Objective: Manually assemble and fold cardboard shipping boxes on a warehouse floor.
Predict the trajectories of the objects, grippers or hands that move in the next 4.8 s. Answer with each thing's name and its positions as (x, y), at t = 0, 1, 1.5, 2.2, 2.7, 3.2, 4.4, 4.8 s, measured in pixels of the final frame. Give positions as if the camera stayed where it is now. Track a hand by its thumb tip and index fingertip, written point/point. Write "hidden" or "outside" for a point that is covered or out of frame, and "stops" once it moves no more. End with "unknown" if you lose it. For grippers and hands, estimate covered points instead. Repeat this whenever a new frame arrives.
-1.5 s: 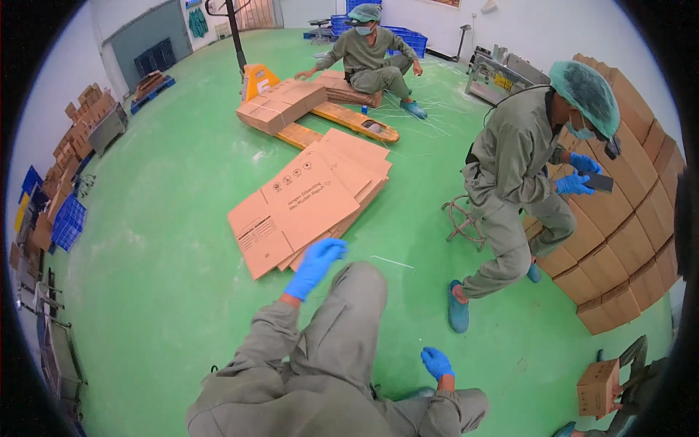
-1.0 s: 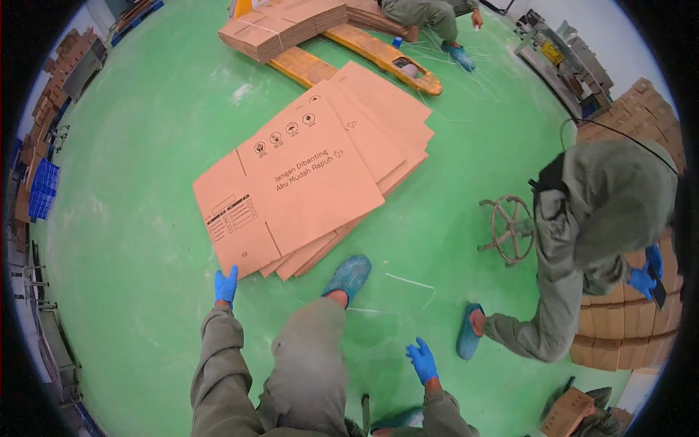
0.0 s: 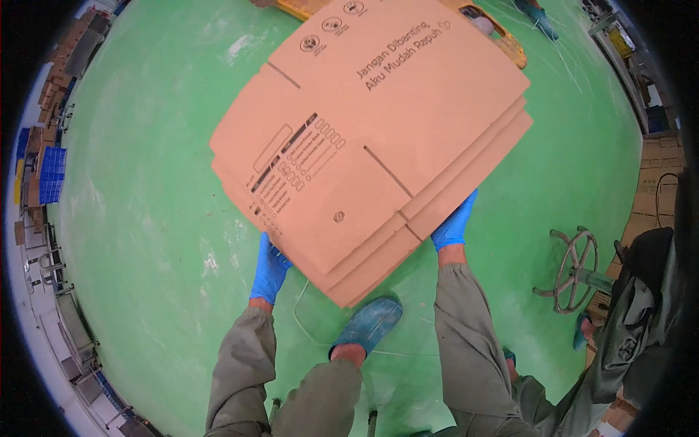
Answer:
stack of flattened cardboard boxes: (369, 142) (365, 169) (325, 191) outside outside outside outside outside
left hand: (270, 237)/(280, 232) (290, 234)/(316, 224) (282, 205)/(324, 188) outside outside outside outside outside
right hand: (478, 190)/(455, 174) (472, 238)/(449, 220) (329, 202)/(359, 146) outside unknown

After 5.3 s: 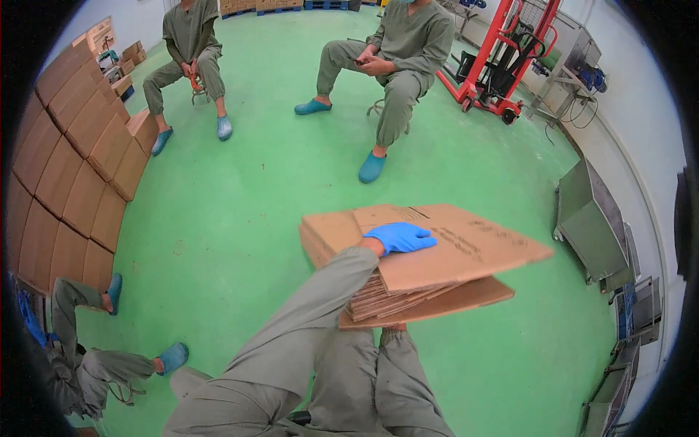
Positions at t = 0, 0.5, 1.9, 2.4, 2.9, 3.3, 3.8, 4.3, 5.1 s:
stack of flattened cardboard boxes: (410, 262) (378, 250) stops
brown cardboard box: hidden hidden (207, 289) (242, 316) (237, 310) (240, 316) (239, 326) (243, 341) (186, 294)
left hand: (435, 242)/(429, 235) (337, 308)/(330, 303) (202, 304)/(192, 294) (230, 309)/(227, 304) (264, 379)/(243, 361) (275, 346)/(271, 345) (225, 305)/(193, 265) (231, 336)/(215, 318) (155, 267)/(137, 253)
right hand: (383, 282)/(378, 278) (381, 401)/(377, 408) (271, 345)/(285, 325) (264, 352)/(266, 329) (276, 278)/(268, 259) (276, 297)/(271, 281) (276, 299)/(280, 290) (251, 342)/(250, 319) (385, 274)/(379, 273)

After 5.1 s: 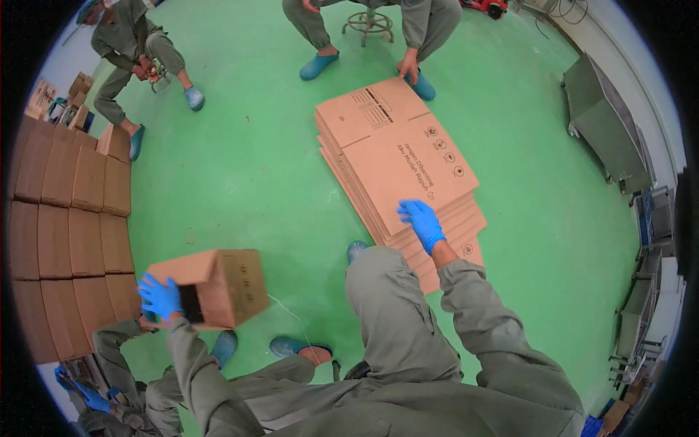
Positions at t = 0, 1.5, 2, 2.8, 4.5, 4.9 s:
brown cardboard box: (210, 288) (153, 294) stops
brown cardboard box: hidden hidden hidden (413, 200) (269, 287) (279, 277)
left hand: (170, 277)/(148, 274) (275, 358)/(264, 349) (278, 359)/(268, 351) (275, 360)/(265, 352) (274, 299)/(253, 293) (263, 292)/(250, 281)
right hand: (408, 203)/(401, 202) (416, 227)/(412, 232) (423, 225)/(414, 230) (417, 228)/(409, 230) (304, 338)/(300, 311) (316, 309)/(308, 282)

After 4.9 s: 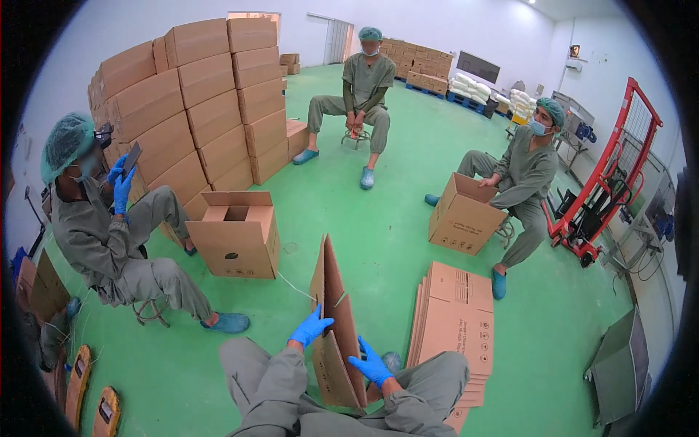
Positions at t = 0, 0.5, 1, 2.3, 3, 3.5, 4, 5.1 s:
brown cardboard box: (336, 326) (335, 318) (321, 340) (319, 338) (309, 269) (287, 243) stops
brown cardboard box: hidden hidden hidden hidden (456, 345) (452, 318) (468, 300) (347, 325)
left hand: (333, 319)/(323, 307) (366, 373)/(362, 352) (346, 371)/(336, 358) (339, 325)/(321, 306) (330, 318)/(343, 309) (334, 322)/(332, 308) (375, 281)/(375, 283) (333, 323)/(327, 303)
right hand: (354, 358)/(362, 342) (380, 313)/(382, 296) (365, 331)/(365, 322) (361, 327)/(352, 329) (430, 381)/(429, 383) (437, 359)/(431, 364) (465, 308)/(460, 304) (369, 353)/(378, 335)

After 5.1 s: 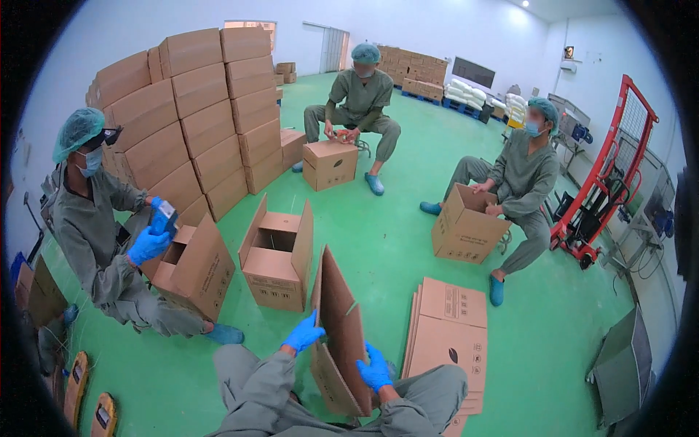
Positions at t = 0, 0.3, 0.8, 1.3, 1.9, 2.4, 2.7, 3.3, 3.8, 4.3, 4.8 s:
brown cardboard box: (339, 333) (338, 332) (310, 333) (320, 342) (308, 360) (327, 350) (326, 340) (315, 232) stops
brown cardboard box: hidden hidden hidden hidden hidden hidden hidden hidden (460, 346) (447, 345) (444, 294)
left hand: (324, 332)/(317, 312) (315, 380)/(311, 355) (328, 364)/(313, 360) (334, 324)/(315, 279) (328, 382)/(310, 349) (324, 329)/(295, 311) (340, 318)/(322, 298) (335, 288)/(324, 263) (317, 400)/(308, 394) (324, 387)/(316, 382) (359, 285)/(365, 296)
right hand: (361, 361)/(369, 342) (377, 315)/(380, 299) (357, 338)/(359, 328) (368, 340)/(369, 331) (335, 363)/(338, 346) (342, 359)/(348, 348) (364, 377)/(373, 370) (339, 306)/(337, 309) (454, 366)/(457, 368) (433, 394)/(421, 395) (454, 316)/(448, 313)

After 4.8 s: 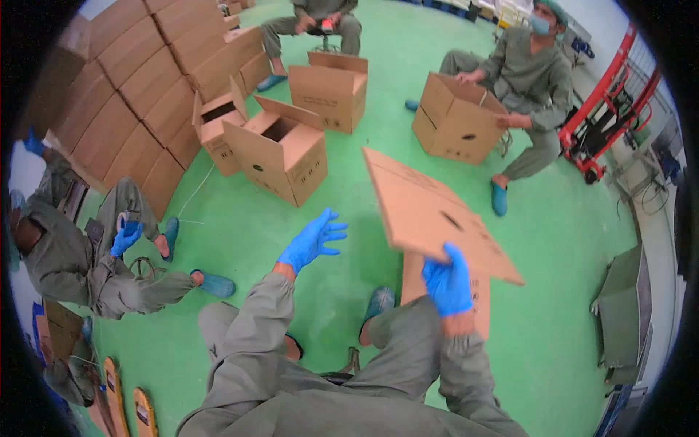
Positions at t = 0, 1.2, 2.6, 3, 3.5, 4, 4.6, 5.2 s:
brown cardboard box: (437, 216) (317, 253) (306, 267) (300, 275) (301, 273) (260, 229) (285, 192) (285, 192)
flattened brown cardboard box: hidden hidden hidden hidden hidden (455, 276) (455, 276) (465, 264)
left hand: (331, 213)/(343, 222) (278, 298)/(276, 284) (334, 299)/(321, 252) (298, 286)/(288, 256) (325, 273)/(316, 250) (308, 253)/(294, 229) (316, 337)/(309, 327) (309, 316)/(303, 312)
right hand: (450, 247)/(443, 243) (364, 239)/(372, 219) (356, 244)/(352, 221) (317, 269)/(327, 251) (352, 261)/(353, 254) (311, 284)/(308, 279) (439, 316)/(434, 318) (439, 311)/(431, 311)

